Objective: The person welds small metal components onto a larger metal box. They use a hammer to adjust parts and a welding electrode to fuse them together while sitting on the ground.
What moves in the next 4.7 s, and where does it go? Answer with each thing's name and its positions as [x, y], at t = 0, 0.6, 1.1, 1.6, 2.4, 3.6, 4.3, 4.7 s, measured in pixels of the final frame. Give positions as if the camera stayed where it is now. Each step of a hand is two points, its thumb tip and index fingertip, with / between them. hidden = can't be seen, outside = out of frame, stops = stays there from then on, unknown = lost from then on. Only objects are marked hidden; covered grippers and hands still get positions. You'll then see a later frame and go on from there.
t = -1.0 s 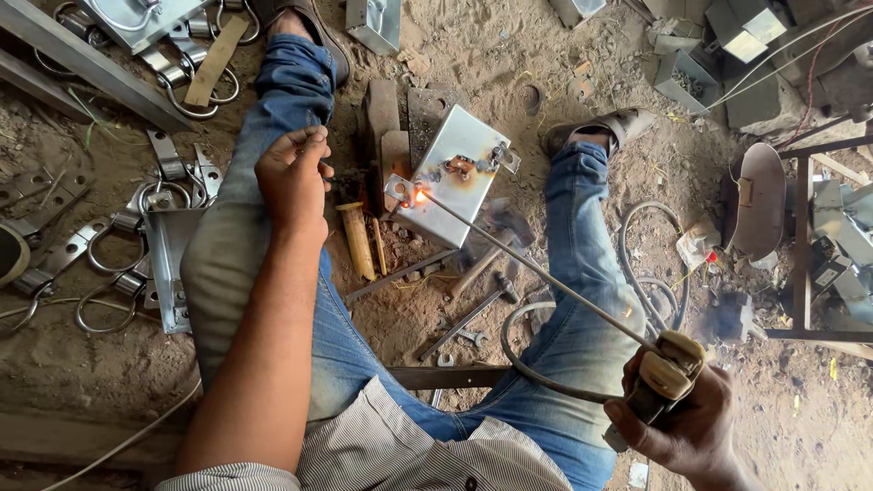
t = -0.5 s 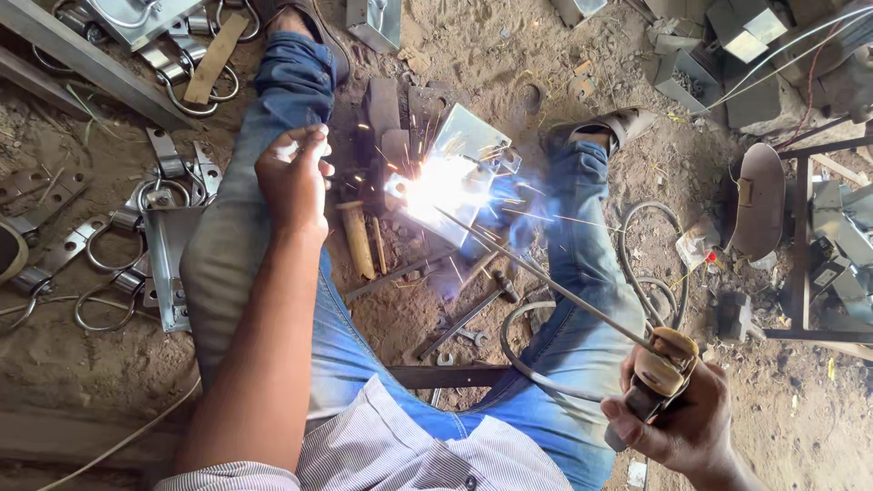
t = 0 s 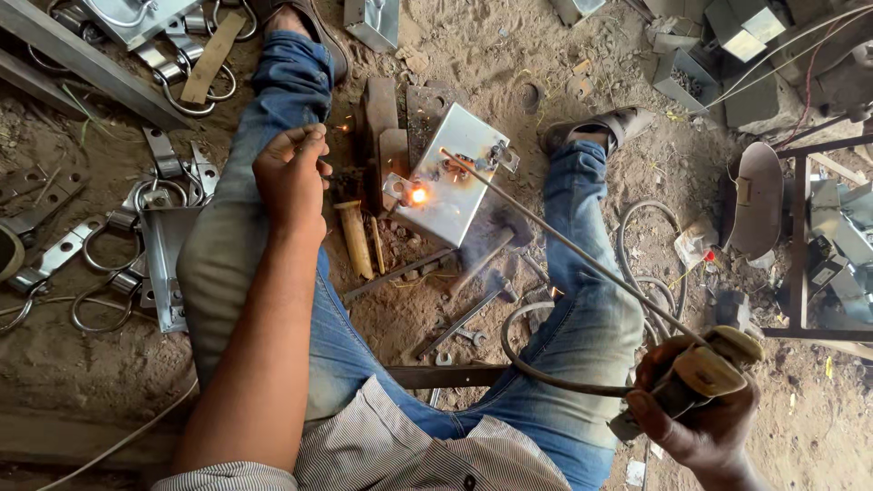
yellow and black welding electrode holder with rod: [689, 379] [692, 325] [728, 252] [686, 124] [682, 200] [561, 297] [573, 301] [573, 301]
left hand: [321, 132]/[321, 134] [320, 130]/[321, 132] [313, 122]/[317, 122] [308, 124]/[312, 121] [294, 139]/[296, 142] [293, 153]/[294, 153] [291, 148]/[291, 145] [290, 147]/[292, 146]
right hand: [638, 396]/[655, 359] [648, 331]/[658, 315] [689, 247]/[710, 232] [629, 133]/[672, 110] [640, 228]/[686, 205] [539, 283]/[544, 278] [452, 252]/[431, 249] [455, 242]/[436, 240]

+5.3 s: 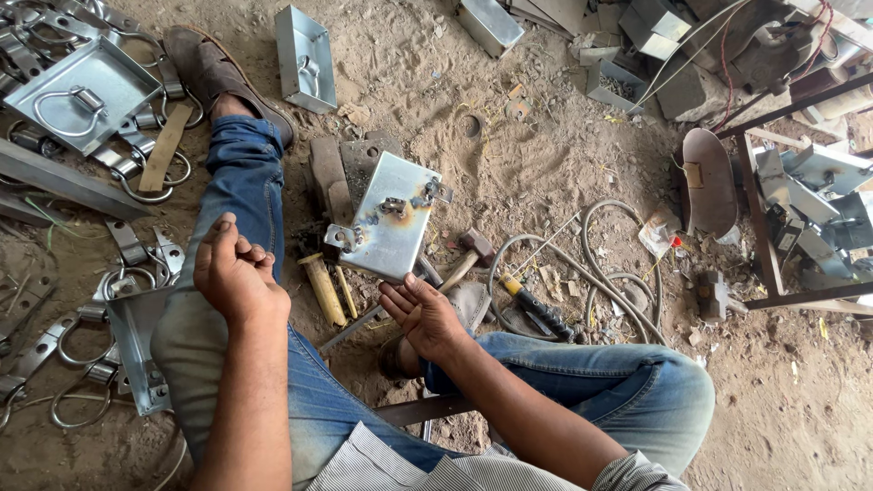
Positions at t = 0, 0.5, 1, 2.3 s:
metal box with welded brackets: [390, 217] [390, 215] [391, 215] [440, 198]
right hand: [413, 275]/[399, 276] [415, 273]/[401, 275] [412, 272]/[401, 275] [473, 237]/[490, 206]

